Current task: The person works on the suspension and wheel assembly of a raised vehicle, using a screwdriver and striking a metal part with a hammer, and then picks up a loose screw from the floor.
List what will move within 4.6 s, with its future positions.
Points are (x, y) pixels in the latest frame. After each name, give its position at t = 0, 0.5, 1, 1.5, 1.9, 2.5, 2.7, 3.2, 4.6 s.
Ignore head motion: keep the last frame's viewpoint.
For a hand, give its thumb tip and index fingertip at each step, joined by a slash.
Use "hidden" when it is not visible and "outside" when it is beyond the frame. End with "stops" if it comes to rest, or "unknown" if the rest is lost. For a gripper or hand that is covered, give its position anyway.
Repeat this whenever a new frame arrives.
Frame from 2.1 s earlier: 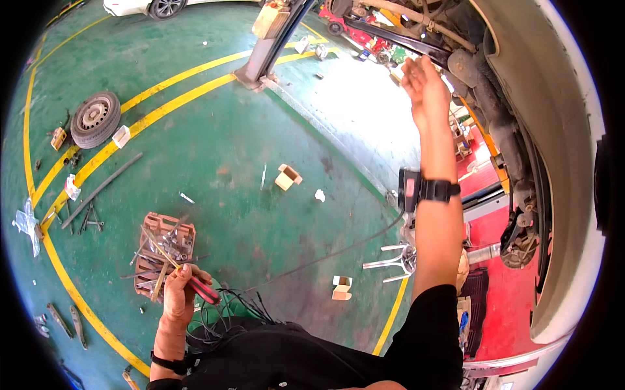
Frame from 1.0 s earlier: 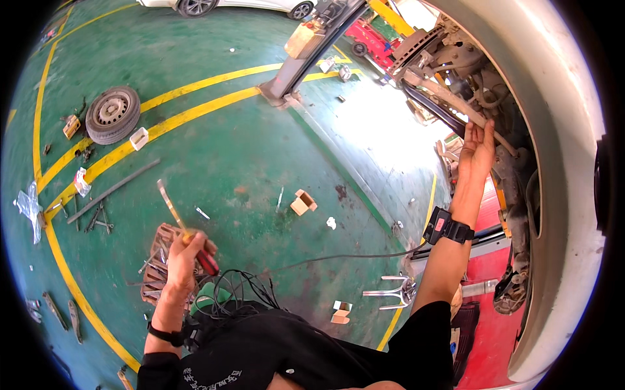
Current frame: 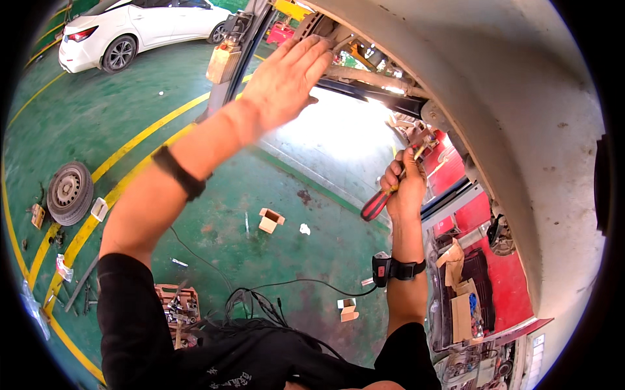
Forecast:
red and yellow handled screwdriver: (395, 181) (399, 124) (396, 126) (394, 126) (393, 125) (395, 127) (393, 128) (393, 128) (408, 122)
curved metal tie rod end: (363, 76) (356, 81) (346, 69) (338, 78) (338, 80) (345, 71) (342, 70) (341, 80) (360, 66)
left hand: (315, 96)/(329, 56) (304, 74)/(307, 71) (324, 81)/(306, 67) (312, 48)/(302, 74) (310, 80)/(297, 74) (308, 53)/(311, 78) (323, 82)/(309, 56) (311, 51)/(307, 72) (329, 54)/(328, 63)
right hand: (410, 151)/(400, 162) (407, 82)/(405, 82) (401, 81)/(402, 81) (402, 83)/(404, 83) (403, 83)/(400, 84) (403, 82)/(400, 83) (401, 82)/(398, 82) (404, 85)/(401, 86) (416, 80)/(411, 86)

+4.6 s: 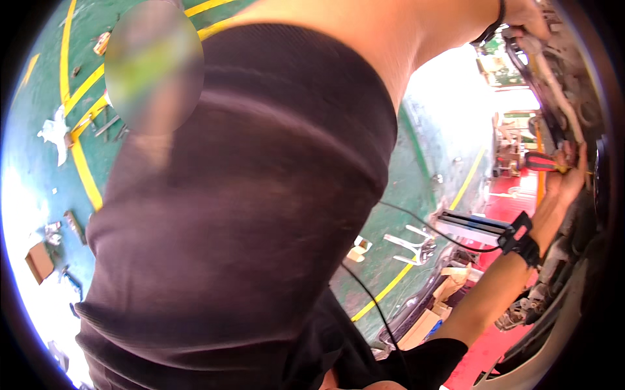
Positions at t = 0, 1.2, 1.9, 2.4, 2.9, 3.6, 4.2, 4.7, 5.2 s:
red and yellow handled screwdriver: (553, 165) (552, 177) (539, 166) (527, 156) (521, 164) (520, 96) (546, 134) (555, 128) (520, 146)
curved metal tie rod end: (554, 83) (549, 105) (569, 140) (543, 138) (545, 146) (551, 103) (550, 119) (554, 104) (554, 125)
inner tie rod with lock nut: hidden hidden hidden (573, 211) (573, 217) (587, 170) (586, 171) (589, 163) (582, 181)
left hand: (541, 48)/(534, 54) (534, 78)/(528, 63) (542, 97)/(552, 76) (521, 97)/(531, 106) (519, 88)/(521, 108) (523, 71)/(540, 83) (522, 81)/(521, 92) (519, 68)/(539, 69) (537, 79)/(550, 83)
right hand: (580, 142)/(574, 142) (582, 166)/(577, 161) (582, 193)/(577, 181) (579, 185)/(574, 172) (572, 197)/(560, 179) (571, 129)/(553, 123) (551, 126)/(541, 128) (560, 118)/(550, 130) (523, 142)/(514, 133)

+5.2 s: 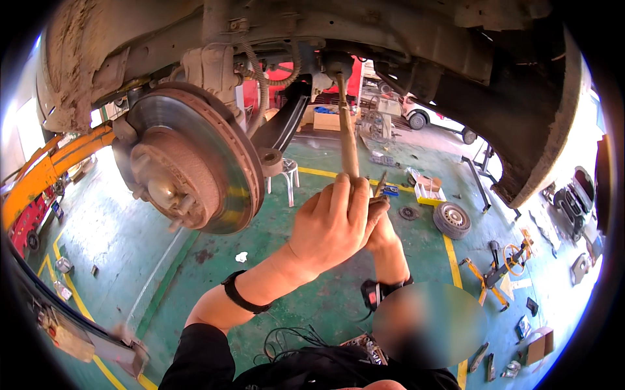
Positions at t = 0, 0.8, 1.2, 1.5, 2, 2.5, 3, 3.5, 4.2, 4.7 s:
red and yellow handled screwdriver: (377, 193) (257, 297) (238, 303) (239, 304) (235, 302) (229, 303) (220, 302) (216, 305) (215, 308) (220, 310)
curved metal tie rod end: (349, 156) (351, 161) (354, 162) (357, 165) (344, 162) (340, 161) (362, 160) (344, 161) (367, 162) (342, 172)
left hand: (379, 203)/(362, 179) (261, 303)/(264, 306) (240, 307)/(245, 317) (241, 309)/(246, 317) (234, 304)/(240, 318) (228, 305)/(237, 318) (218, 305)/(229, 316) (216, 306)/(226, 319) (215, 308)/(224, 321) (220, 310)/(228, 323)
right hand: (363, 186)/(351, 194) (394, 196)/(353, 190) (341, 202)/(350, 201) (387, 201)/(397, 185) (344, 196)/(352, 192) (355, 181)/(338, 179) (367, 213)/(349, 194) (366, 206)/(374, 184) (385, 212)/(376, 197) (364, 201)/(378, 179)

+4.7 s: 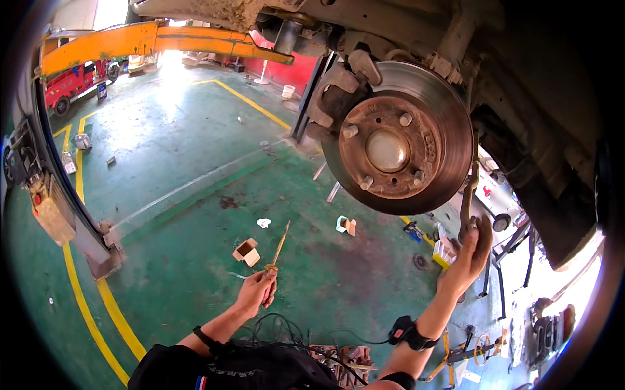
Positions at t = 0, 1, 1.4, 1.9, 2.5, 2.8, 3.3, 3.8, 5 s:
red and yellow handled screwdriver: (271, 269) (257, 271) (256, 272) (265, 273) (265, 276) (266, 273) (271, 272) (290, 273) (320, 272)
curved metal tie rod end: (467, 205) (481, 205) (466, 194) (473, 199) (469, 190) (463, 196) (474, 204) (484, 191) (469, 204)
left hand: (273, 270)/(272, 286) (258, 271)/(261, 288) (255, 271)/(257, 286) (264, 273)/(263, 288) (263, 276)/(264, 292) (263, 271)/(264, 287) (270, 269)/(270, 284) (289, 269)/(287, 283) (320, 269)/(314, 285)
right hand: (476, 231)/(483, 221) (487, 233)/(475, 219) (467, 226)/(465, 216) (458, 228)/(455, 227) (449, 229)/(462, 204) (473, 212)/(451, 195) (472, 214)/(453, 210) (450, 215)/(460, 205) (465, 218)/(450, 212)

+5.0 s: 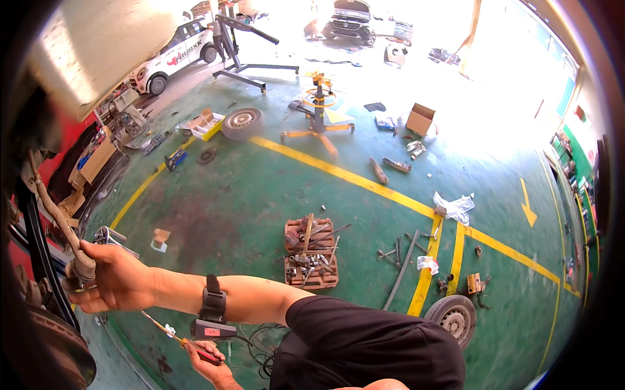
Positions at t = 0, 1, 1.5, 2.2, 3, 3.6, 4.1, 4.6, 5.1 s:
red and yellow handled screwdriver: (186, 343) (166, 351) (166, 350) (172, 354) (174, 354) (168, 336) (137, 319) (154, 320) (169, 320)
curved metal tie rod end: (64, 229) (54, 224) (68, 211) (58, 225) (66, 214) (58, 236) (65, 224) (58, 238) (176, 312)
left hand: (182, 344)/(201, 347) (162, 352)/(178, 355) (164, 351)/(179, 354) (169, 356)/(185, 361) (176, 358)/(186, 359) (172, 337)/(181, 338) (140, 321)/(153, 320) (72, 252)/(83, 236) (183, 323)/(172, 315)
right hand: (81, 232)/(75, 268) (84, 273)/(78, 237) (93, 257)/(95, 240) (97, 265)/(74, 245) (113, 260)/(98, 223) (99, 212)/(81, 256) (103, 261)/(89, 254) (99, 286)/(86, 279) (67, 172)/(72, 193)

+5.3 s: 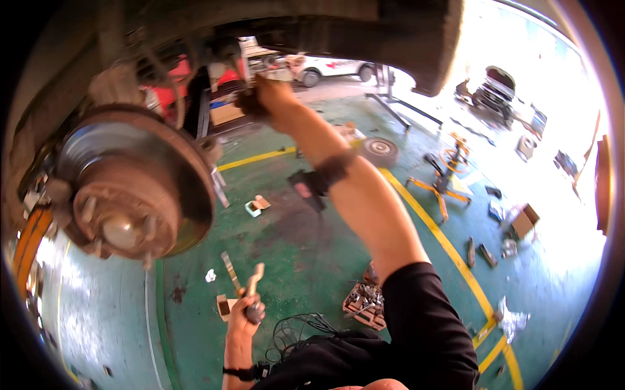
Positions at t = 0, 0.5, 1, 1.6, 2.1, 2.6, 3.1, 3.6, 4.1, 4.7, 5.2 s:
red and yellow handled screwdriver: (240, 291) (199, 341) (196, 351) (197, 349) (199, 352) (202, 352) (201, 358) (202, 360) (201, 371) (203, 367) (205, 373)
curved metal tie rod end: (253, 288) (209, 339) (204, 348) (207, 346) (208, 349) (211, 350) (211, 357) (211, 356) (208, 368) stops
left hand: (251, 300)/(247, 292) (210, 341)/(207, 346) (202, 346)/(204, 353) (204, 344)/(205, 350) (205, 347)/(206, 353) (208, 349)/(209, 354) (206, 354)/(209, 357) (204, 354)/(209, 358) (200, 368)/(209, 370) (201, 364)/(212, 364) (204, 371)/(213, 371)
right hand: (257, 75)/(242, 90) (240, 82)/(234, 96) (238, 86)/(247, 93) (241, 82)/(237, 89) (236, 85)/(237, 90) (231, 88)/(237, 94) (242, 79)/(242, 90) (237, 83)/(236, 91) (239, 79)/(236, 92) (234, 83)/(235, 91) (231, 91)/(236, 94)

